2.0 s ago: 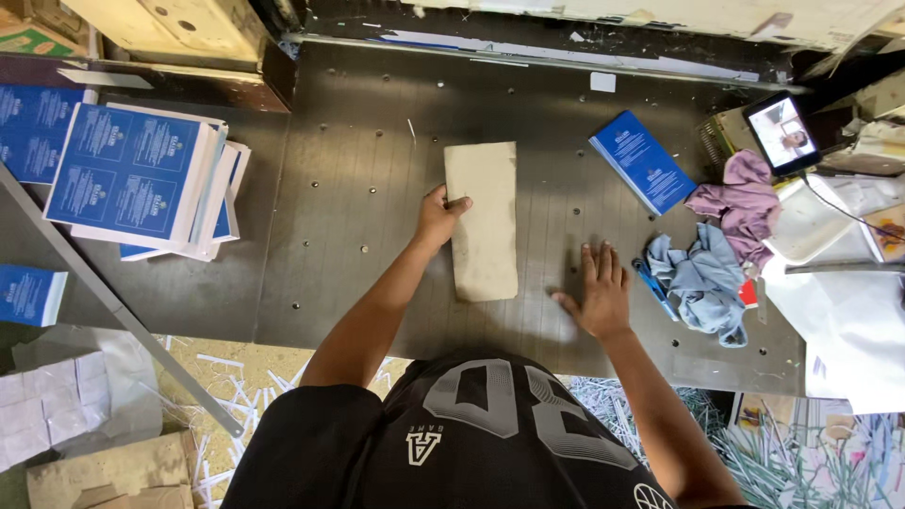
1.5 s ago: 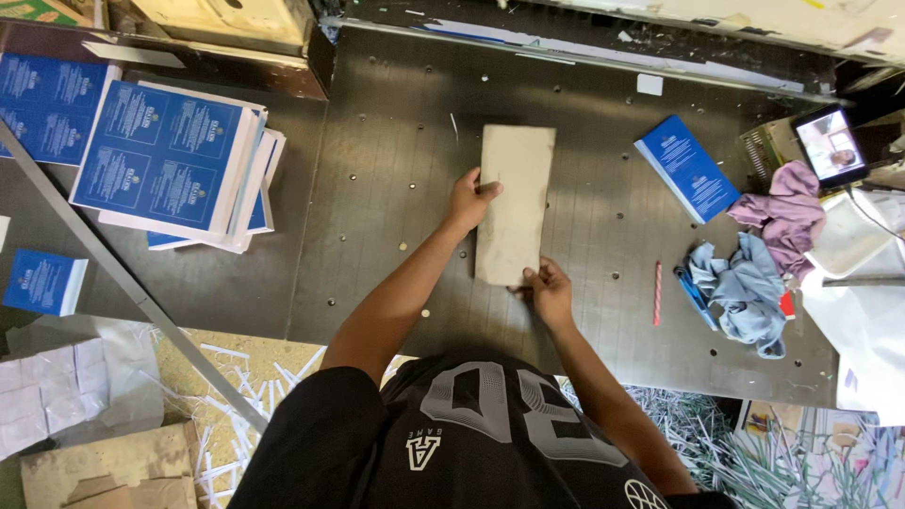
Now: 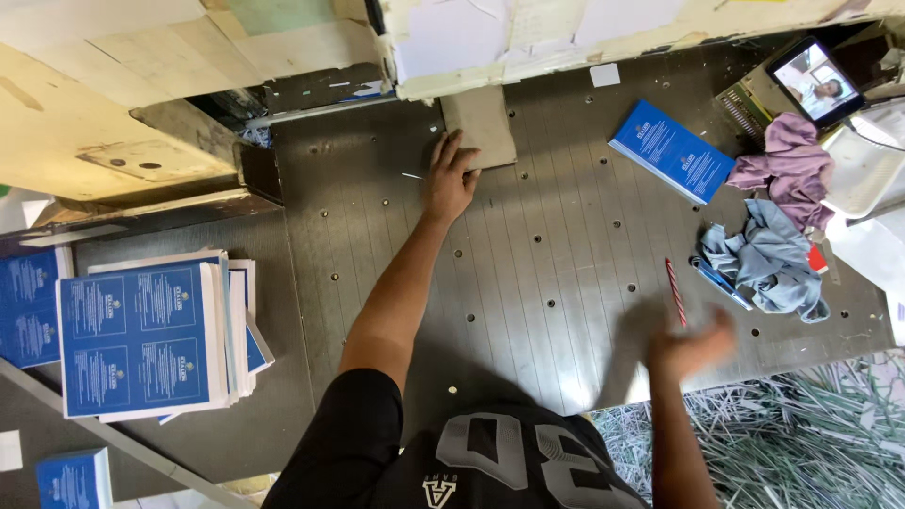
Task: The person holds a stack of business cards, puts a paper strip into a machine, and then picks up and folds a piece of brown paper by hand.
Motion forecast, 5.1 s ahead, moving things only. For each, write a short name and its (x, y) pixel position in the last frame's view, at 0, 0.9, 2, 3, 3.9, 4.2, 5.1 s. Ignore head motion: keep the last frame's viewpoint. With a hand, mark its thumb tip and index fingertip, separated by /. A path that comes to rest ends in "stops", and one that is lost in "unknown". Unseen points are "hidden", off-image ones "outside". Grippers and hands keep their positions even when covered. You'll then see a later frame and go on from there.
left hand: (482, 171)/(482, 152) (479, 170)/(480, 152) (483, 177)/(482, 159) (469, 179)/(471, 159) (479, 225)/(477, 185) (459, 418)/(460, 435) (404, 414)/(410, 419)
right hand: (666, 313)/(712, 313) (682, 371)/(672, 362) (680, 370)/(672, 360) (209, 409)/(308, 336) (706, 380)/(708, 378) (795, 365)/(772, 357) (796, 344)/(780, 342)

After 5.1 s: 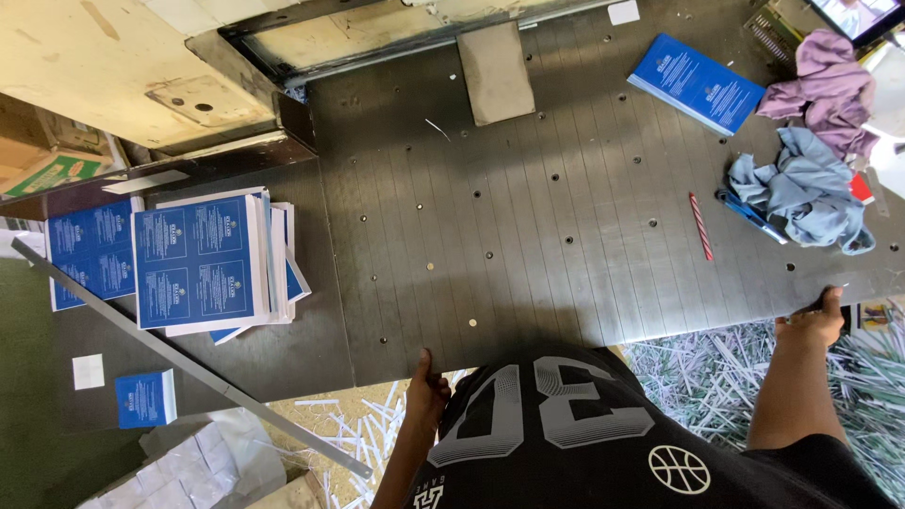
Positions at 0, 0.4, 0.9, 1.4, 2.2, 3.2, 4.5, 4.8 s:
large brown paper stack: (495, 73) (495, 73) (495, 73) (495, 73) (583, 232) stops
left hand: (426, 355)/(433, 364) (426, 357)/(435, 367) (427, 359)/(434, 369) (505, 266)/(491, 249) (577, 218)/(570, 214) (533, 214)/(512, 231) (508, 46)/(485, 29) (508, 49)/(492, 49)
right hand: (840, 289)/(822, 289) (839, 290)/(822, 294) (838, 290)/(819, 291) (834, 286)/(820, 304) (817, 281)/(853, 295) (776, 301)/(809, 315) (748, 310)/(759, 328) (750, 309)/(756, 329)

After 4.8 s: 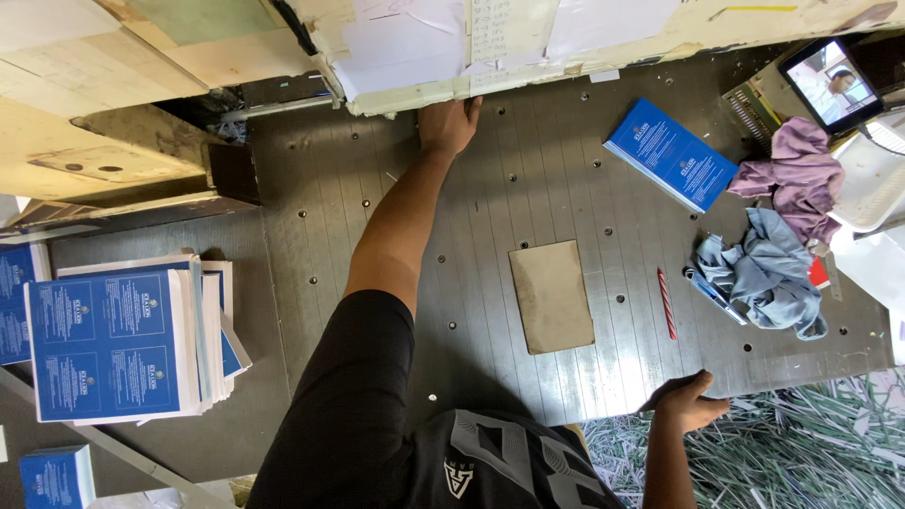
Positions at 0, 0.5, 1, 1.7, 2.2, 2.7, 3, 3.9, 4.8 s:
left hand: (485, 99)/(466, 94) (489, 100)/(463, 106) (488, 101)/(461, 119) (489, 97)/(468, 78) (488, 103)/(468, 94) (478, 107)/(461, 105) (476, 107)/(460, 110) (469, 112)/(460, 107) (471, 128)/(463, 102)
right hand: (711, 381)/(715, 398) (713, 381)/(721, 398) (713, 380)/(723, 398) (712, 382)/(721, 396) (716, 380)/(701, 395) (687, 388)/(677, 378) stops

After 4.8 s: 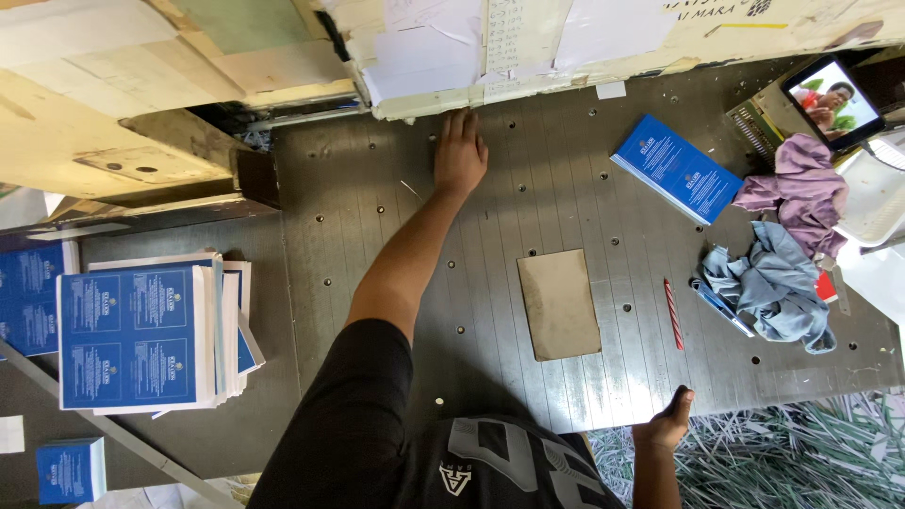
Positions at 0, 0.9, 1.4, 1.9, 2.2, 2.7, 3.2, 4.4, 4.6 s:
left hand: (483, 140)/(476, 115) (377, 424)/(385, 448) (382, 425)/(390, 437) (386, 428)/(393, 440) (386, 429)/(392, 444) (393, 429)/(398, 445) (396, 433)/(404, 441) (396, 428)/(410, 441) (400, 427)/(416, 447)
right hand: (692, 400)/(683, 391) (806, 366)/(790, 384) (807, 372)/(789, 380) (811, 379)/(793, 388) (810, 378)/(793, 388) (804, 367)/(819, 403) (505, 190)/(502, 186) (495, 371)/(486, 355) (591, 428)/(577, 403)

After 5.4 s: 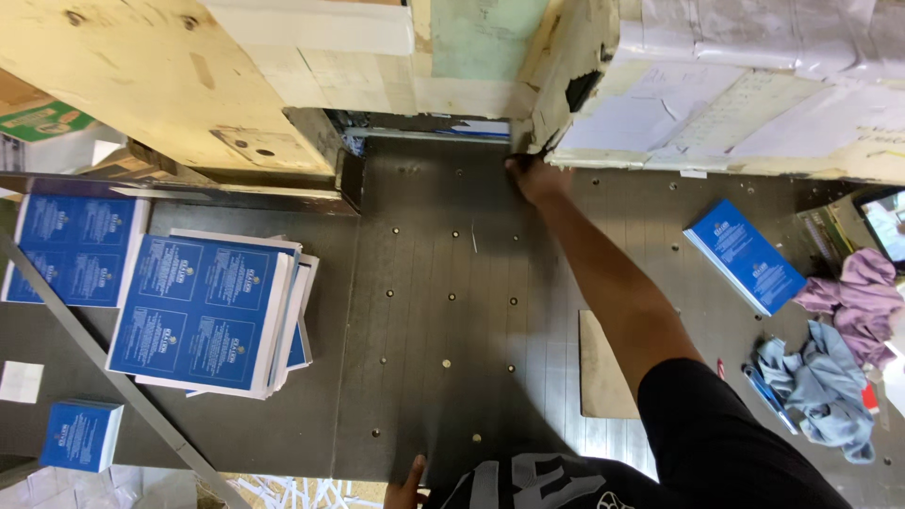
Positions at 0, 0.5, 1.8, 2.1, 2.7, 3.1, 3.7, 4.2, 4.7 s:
large brown paper stack: (605, 368) (605, 368) (583, 275) (560, 172) (552, 169) (557, 156) stops
left hand: (421, 460)/(422, 480) (442, 478)/(434, 486) (437, 323)/(423, 313) (433, 326)/(422, 318) (433, 322)/(423, 315) (422, 384)/(424, 379) (404, 448)/(406, 463) (407, 448)/(407, 469) (408, 449)/(408, 473)
right hand: (506, 165)/(530, 168) (485, 376)/(483, 343) (556, 317)/(610, 275) (537, 207)/(582, 169) (559, 153)/(579, 157) (724, 269)/(772, 270) (817, 472)/(807, 471) (836, 481)/(816, 474) (831, 482)/(816, 478)

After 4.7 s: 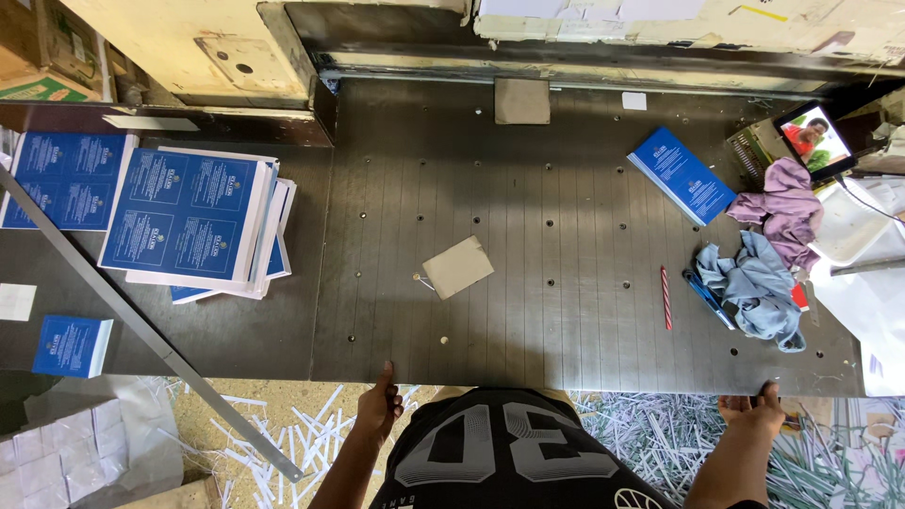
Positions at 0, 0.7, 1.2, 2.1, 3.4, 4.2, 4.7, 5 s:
large brown paper stack: (522, 102) (522, 102) (522, 102) (522, 102) (542, 148) hidden hidden hidden
left hand: (391, 370)/(391, 393) (398, 379)/(403, 400) (392, 291)/(387, 303) (398, 292)/(392, 307) (440, 294)/(410, 262) stops
right hand: (776, 383)/(764, 383) (747, 410)/(778, 394) (506, 166)/(522, 139) (498, 69)/(510, 62) (516, 175)/(571, 151) (554, 77)/(533, 68) (522, 124)/(536, 103) (542, 112)/(545, 110)

